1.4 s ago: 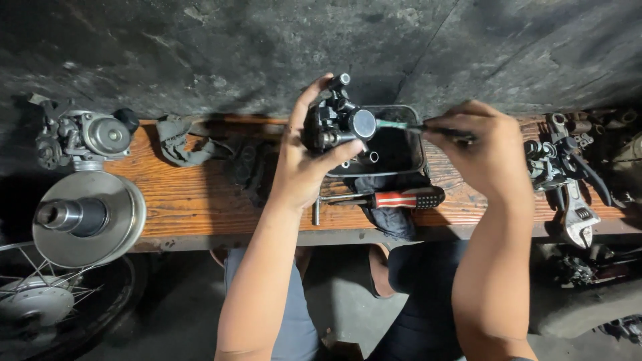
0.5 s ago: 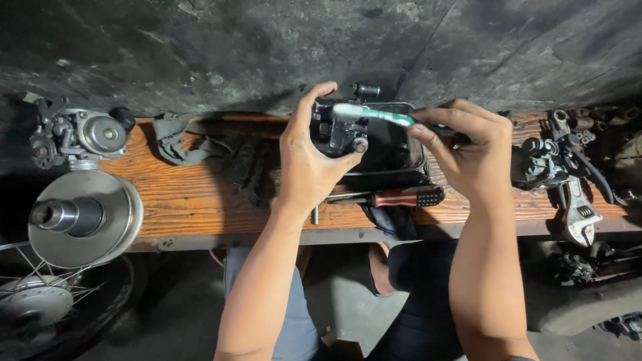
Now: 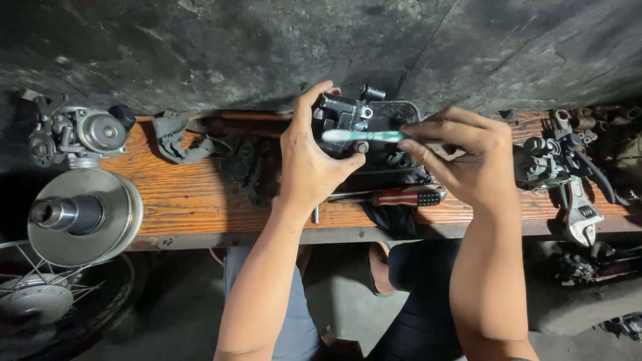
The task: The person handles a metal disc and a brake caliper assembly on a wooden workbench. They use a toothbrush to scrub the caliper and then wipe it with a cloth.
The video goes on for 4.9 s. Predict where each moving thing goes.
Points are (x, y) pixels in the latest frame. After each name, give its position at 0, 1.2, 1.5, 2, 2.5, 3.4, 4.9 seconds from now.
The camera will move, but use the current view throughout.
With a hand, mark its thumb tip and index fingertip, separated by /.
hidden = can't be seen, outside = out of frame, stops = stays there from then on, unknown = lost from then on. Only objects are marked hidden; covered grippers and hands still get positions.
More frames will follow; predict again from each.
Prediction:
black brake caliper: (344, 120) (336, 113) (340, 115) (345, 118) (352, 124) (339, 110) (335, 110)
green and white toothbrush: (389, 136) (407, 136) (441, 121) (437, 127) (415, 129) (444, 125) (456, 124)
small silver bolt: (362, 147) (363, 132) hidden hidden hidden hidden hidden
left hand: (361, 154)/(332, 86) (359, 144)/(321, 74) (353, 149)/(334, 79) (346, 147)/(347, 81) (345, 147)/(368, 91) (339, 149)/(344, 78) (345, 147)/(337, 77)
right hand: (403, 143)/(407, 129) (415, 134)/(419, 122) (373, 137)/(383, 134) (370, 138)/(376, 142) (376, 151)/(372, 159) (365, 142)/(371, 133) (367, 136)/(371, 129)

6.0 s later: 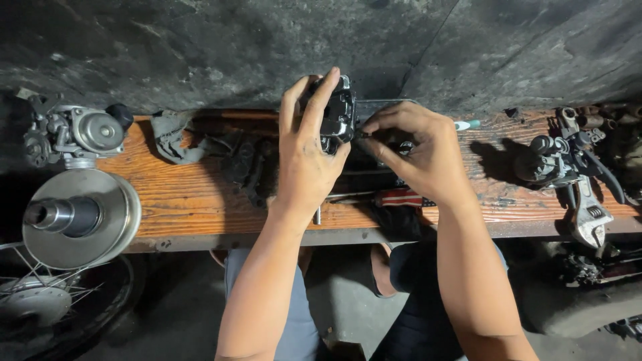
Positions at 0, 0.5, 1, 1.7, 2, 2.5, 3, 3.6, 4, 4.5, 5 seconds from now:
green and white toothbrush: (461, 125) (464, 126) (455, 131) (456, 130) (458, 129) (459, 129) (459, 127) (462, 127) (462, 128) (468, 127) (406, 128)
left hand: (348, 147)/(340, 76) (348, 145)/(342, 77) (348, 145)/(340, 85) (347, 142)/(337, 80) (348, 140)/(337, 79) (343, 142)/(336, 77) (346, 141)/(336, 77) (347, 138)/(333, 77) (345, 140)/(333, 78) (344, 140)/(330, 79) (355, 138)/(315, 76)
right hand: (368, 148)/(369, 129) (370, 142)/(372, 123) (367, 145)/(366, 132) (370, 148)/(365, 128) (368, 145)/(367, 128) (361, 148)/(367, 120) (370, 138)/(369, 127) (371, 146)/(372, 126) (369, 147)/(372, 126) (384, 142)/(379, 128) (415, 135)/(406, 118)

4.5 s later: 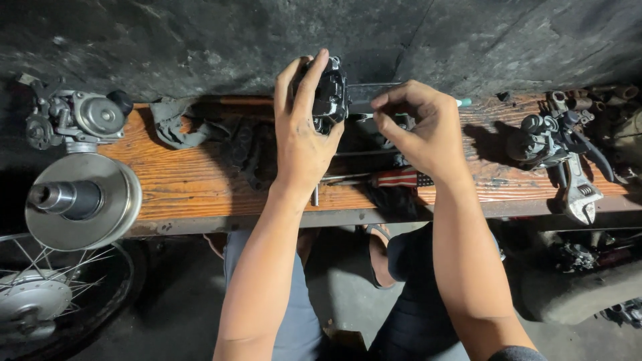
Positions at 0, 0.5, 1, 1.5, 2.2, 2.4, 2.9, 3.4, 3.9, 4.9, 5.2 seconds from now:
black brake caliper: (329, 93) (328, 93) (319, 89) (324, 92) (331, 98) (332, 98) (330, 102) (324, 92) (323, 93) (335, 108) (335, 103)
green and white toothbrush: (461, 102) (402, 110) (397, 113) (407, 91) (393, 98) (390, 104) (395, 118) (404, 107) (432, 83) (391, 95) (398, 96)
small silver bolt: (366, 117) hidden hidden hidden (387, 125) stops
left hand: (342, 122)/(328, 58) (352, 118)/(313, 54) (348, 117)/(297, 57) (349, 122)/(307, 58) (360, 123)/(318, 70) (361, 123)/(323, 72) (359, 126)/(331, 76) (347, 124)/(310, 69) (355, 120)/(314, 69) (361, 134)/(334, 83) (354, 133)/(340, 84)
right hand: (381, 121)/(376, 107) (411, 117)/(402, 100) (417, 124)/(411, 113) (418, 104)/(418, 86) (395, 107)/(406, 96) (392, 115)/(403, 99) (404, 127)/(408, 108) (415, 120)/(419, 103) (434, 98)/(442, 78) (402, 105)/(411, 91) (414, 106)/(420, 90)

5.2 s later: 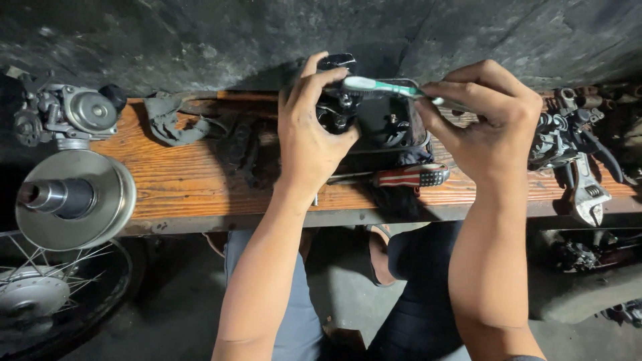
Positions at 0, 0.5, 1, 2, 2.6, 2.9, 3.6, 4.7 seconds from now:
black brake caliper: (338, 96) (346, 100) (325, 76) (348, 100) (347, 101) (334, 94) (322, 75) (343, 84)
green and white toothbrush: (403, 89) (391, 96) (393, 116) (393, 105) (399, 89) (405, 96) (435, 87) (400, 80)
left hand: (357, 128)/(343, 76) (357, 136)/(348, 79) (334, 107)/(313, 47) (359, 127)/(342, 53) (357, 130)/(334, 48) (355, 120)/(311, 48) (346, 102)/(311, 51) (360, 110)/(323, 55)
right hand: (420, 100)/(427, 83) (403, 109)/(410, 91) (405, 123)/(401, 112) (407, 119)/(406, 98) (415, 100)/(417, 83) (413, 111)/(417, 88) (444, 103)/(447, 80) (411, 100)/(416, 78)

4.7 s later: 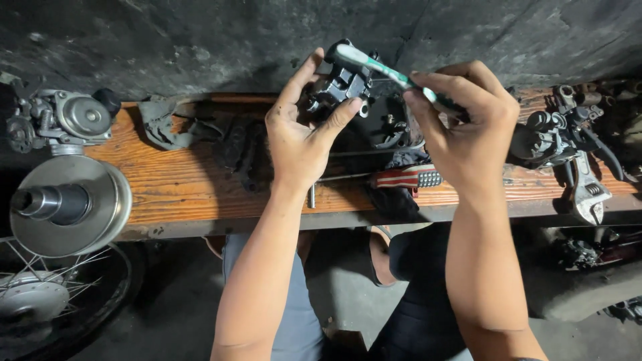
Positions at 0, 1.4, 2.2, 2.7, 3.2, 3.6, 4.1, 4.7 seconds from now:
black brake caliper: (341, 82) (331, 91) (334, 95) (340, 94) (343, 95) (324, 85) (320, 83) (332, 93)
green and white toothbrush: (399, 77) (394, 114) (395, 97) (381, 102) (395, 89) (417, 107) (391, 116) (407, 71)
left hand: (359, 108)/(321, 52) (354, 119)/(317, 69) (351, 119)/(317, 89) (353, 121)/(319, 52) (347, 120)/(330, 59) (352, 106)/(316, 51) (350, 109)/(317, 59) (344, 105)/(323, 62)
right hand: (411, 98)/(415, 75) (402, 123)/(400, 108) (410, 113)/(416, 97) (394, 115)/(396, 101) (408, 103)/(411, 84) (429, 121)/(430, 101) (398, 125)/(396, 111) (414, 90)/(419, 70)

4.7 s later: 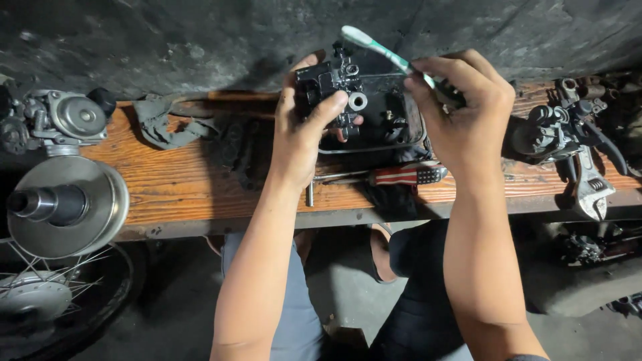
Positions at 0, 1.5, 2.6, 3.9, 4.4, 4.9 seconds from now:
black brake caliper: (327, 88) (331, 92) (318, 84) (312, 81) (327, 90) (327, 91)
green and white toothbrush: (403, 64) (399, 87) (395, 97) (424, 83) (395, 101) (397, 104)
left hand: (339, 101)/(318, 57) (306, 81)/(324, 54) (294, 81)/(306, 70) (298, 80)/(291, 49) (316, 84)/(319, 58) (320, 99)/(314, 59)
right hand: (411, 84)/(416, 63) (407, 102)/(415, 82) (406, 113)/(406, 96) (428, 100)/(435, 75) (404, 114)/(407, 92) (406, 119)/(411, 97)

